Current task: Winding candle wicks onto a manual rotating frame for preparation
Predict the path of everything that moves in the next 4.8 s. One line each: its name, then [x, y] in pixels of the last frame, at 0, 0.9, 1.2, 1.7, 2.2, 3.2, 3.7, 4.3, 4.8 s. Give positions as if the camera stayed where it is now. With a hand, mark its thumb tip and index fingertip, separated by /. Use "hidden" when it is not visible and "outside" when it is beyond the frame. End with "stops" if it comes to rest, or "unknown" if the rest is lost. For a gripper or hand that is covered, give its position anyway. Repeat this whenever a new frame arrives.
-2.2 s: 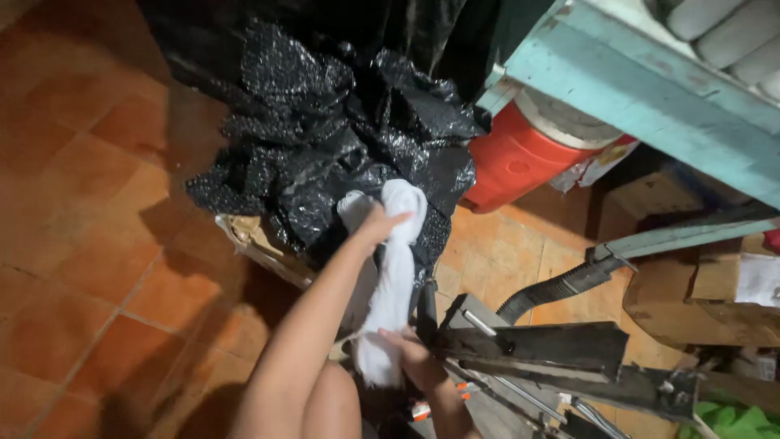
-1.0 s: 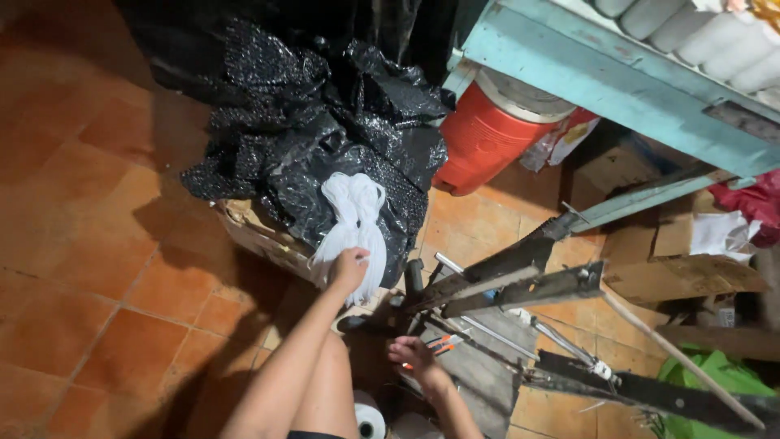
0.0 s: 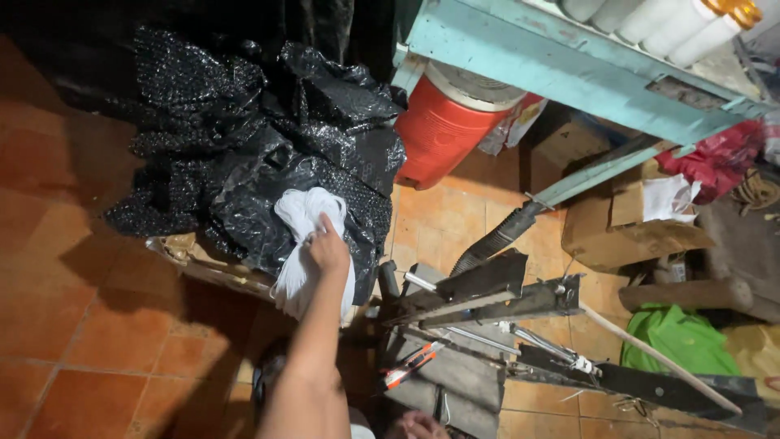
white wick bundle: [331, 244] [391, 382] [421, 430] outside outside [463, 413] [355, 294] [329, 245] [327, 244]
white wick bundle: [296, 244] [298, 241] [313, 267] outside outside [397, 390] [300, 281] [294, 247] [289, 253]
left hand: [343, 241]/[320, 213] [330, 250]/[293, 239] [320, 275]/[311, 269] outside outside [430, 414]/[412, 394] [324, 274]/[306, 272] [290, 249]/[269, 233] [354, 324]/[342, 308]
right hand: [406, 418]/[403, 415] [394, 379]/[386, 380] [426, 420]/[414, 433] outside outside outside/[458, 413] [329, 285]/[353, 278] [321, 263]/[340, 238] [377, 397]/[383, 376]

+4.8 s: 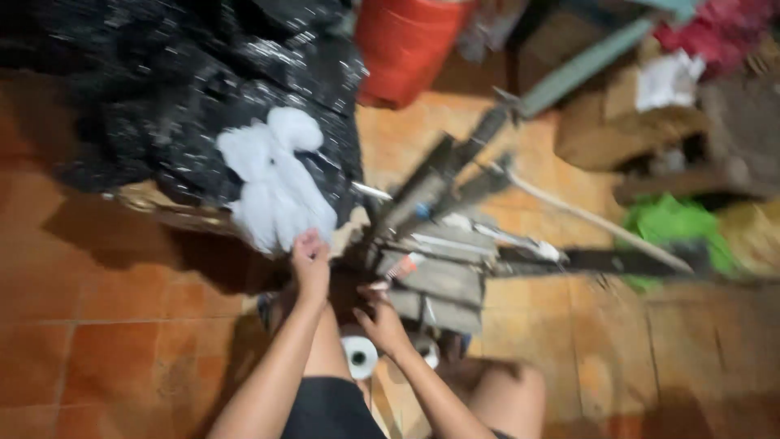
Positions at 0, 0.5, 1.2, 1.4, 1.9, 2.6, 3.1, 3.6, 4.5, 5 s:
white wick strand: hidden [440, 330] [456, 369] [477, 402] [528, 359] [520, 361] [513, 362] [502, 362] [500, 360] [494, 357]
left hand: [327, 250]/[314, 236] [399, 287]/[400, 279] [446, 416]/[444, 403] outside outside [515, 375]/[518, 365] [506, 374]/[503, 365] [503, 375]/[499, 370] [493, 372]/[495, 367] [490, 367]/[491, 363]
right hand: [356, 311]/[360, 293] [451, 331]/[452, 327] [472, 378]/[470, 367] [511, 388]/[506, 371] [595, 355]/[590, 341] [526, 361]/[524, 352] [531, 354]/[517, 346] [504, 360]/[496, 350] [501, 361]/[493, 350] [497, 357]/[492, 348]

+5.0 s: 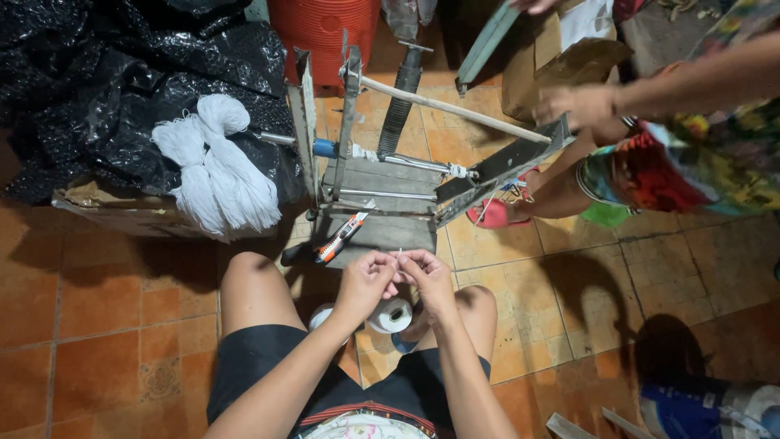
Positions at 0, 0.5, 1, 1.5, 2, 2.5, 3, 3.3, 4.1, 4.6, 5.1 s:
manual wick winding frame: [384, 171] [384, 171] [384, 180] [388, 188] [388, 194] [388, 184] stops
white wick strand: [399, 257] [396, 254] hidden hidden hidden hidden [386, 226] stops
left hand: [394, 266]/[397, 265] [392, 262]/[394, 262] [328, 228]/[326, 233] [334, 214]/[330, 216] [330, 228]/[330, 233] [319, 265]/[316, 264] [386, 221]/[384, 222] [389, 197]/[390, 202] [389, 203]/[386, 206] [392, 209]/[392, 216] [390, 214]/[382, 217]
right hand: [398, 255]/[398, 252] [398, 251]/[397, 248] [433, 248]/[442, 249] [423, 232]/[433, 245] [426, 246]/[424, 253] [409, 243]/[418, 241] [397, 234]/[399, 225] [396, 215]/[404, 208] [385, 220]/[384, 219] [381, 226]/[388, 216] [385, 229]/[395, 215]

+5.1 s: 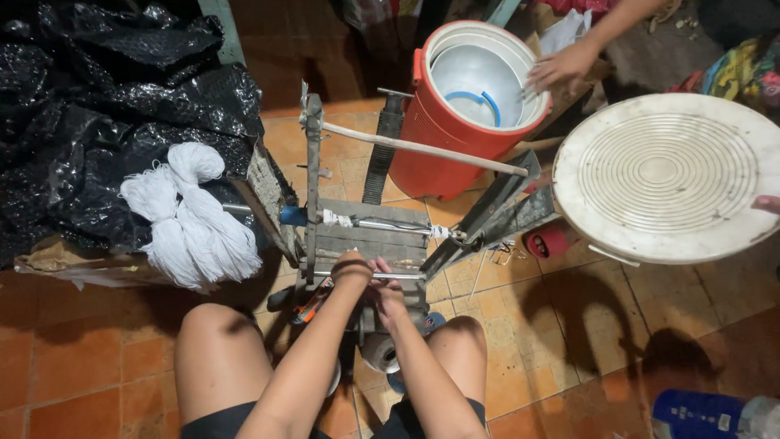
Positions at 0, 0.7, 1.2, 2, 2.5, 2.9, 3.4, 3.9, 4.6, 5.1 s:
left hand: [371, 264]/[363, 266] [367, 273]/[373, 269] [368, 288]/[366, 288] [364, 296]/[363, 297] [362, 286]/[362, 287] [361, 283]/[359, 283] [365, 281]/[363, 281] [360, 281]/[363, 281] [358, 276]/[362, 280] [366, 269]/[371, 268]
right hand: [366, 279]/[377, 261] [368, 285]/[366, 286] [370, 295]/[364, 298] [366, 274]/[363, 272] [364, 278]/[357, 276] [362, 283]/[356, 281] [368, 277]/[363, 276] [369, 273]/[363, 277] [368, 273]/[367, 276] [374, 274]/[376, 271]

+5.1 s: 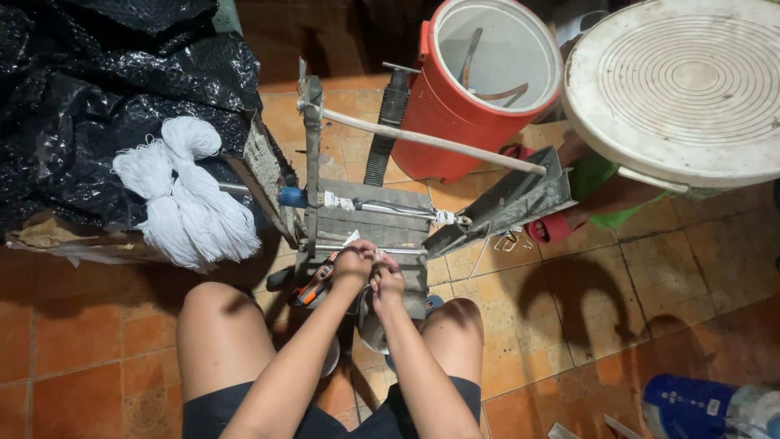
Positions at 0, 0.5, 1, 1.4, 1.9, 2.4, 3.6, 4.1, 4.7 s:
left hand: [368, 252]/[374, 251] [375, 249]/[372, 252] [370, 250]/[377, 247] [373, 257]/[374, 258] [363, 251]/[371, 249] [364, 250]/[368, 249] [367, 271]/[363, 272] [369, 264]/[371, 265] [369, 266]/[368, 266]
right hand: [377, 257]/[379, 254] [374, 261]/[381, 263] [382, 256]/[385, 272] [375, 266]/[383, 280] [378, 254]/[369, 259] [372, 251]/[370, 251] [371, 251]/[364, 250] [375, 258]/[362, 261] [373, 251]/[362, 254]

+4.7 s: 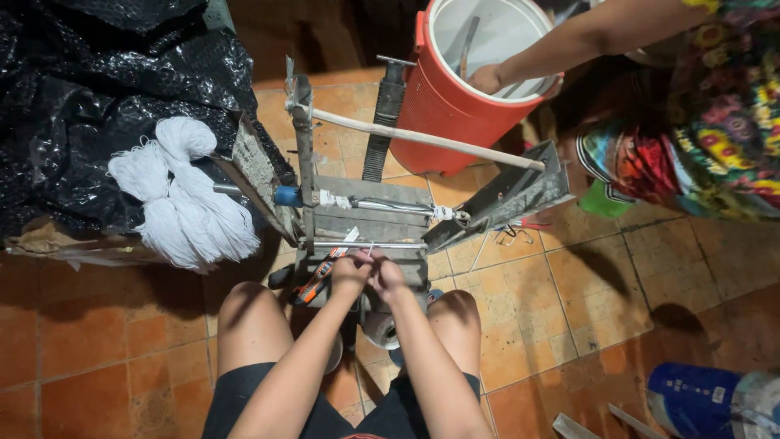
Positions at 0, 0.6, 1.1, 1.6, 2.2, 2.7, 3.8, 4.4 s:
right hand: [372, 250]/[362, 254] [371, 251]/[363, 254] [378, 252]/[373, 258] [382, 250]/[374, 256] [381, 241]/[370, 251] [376, 250]/[371, 255] [380, 248]/[378, 257] [386, 258]/[377, 265]

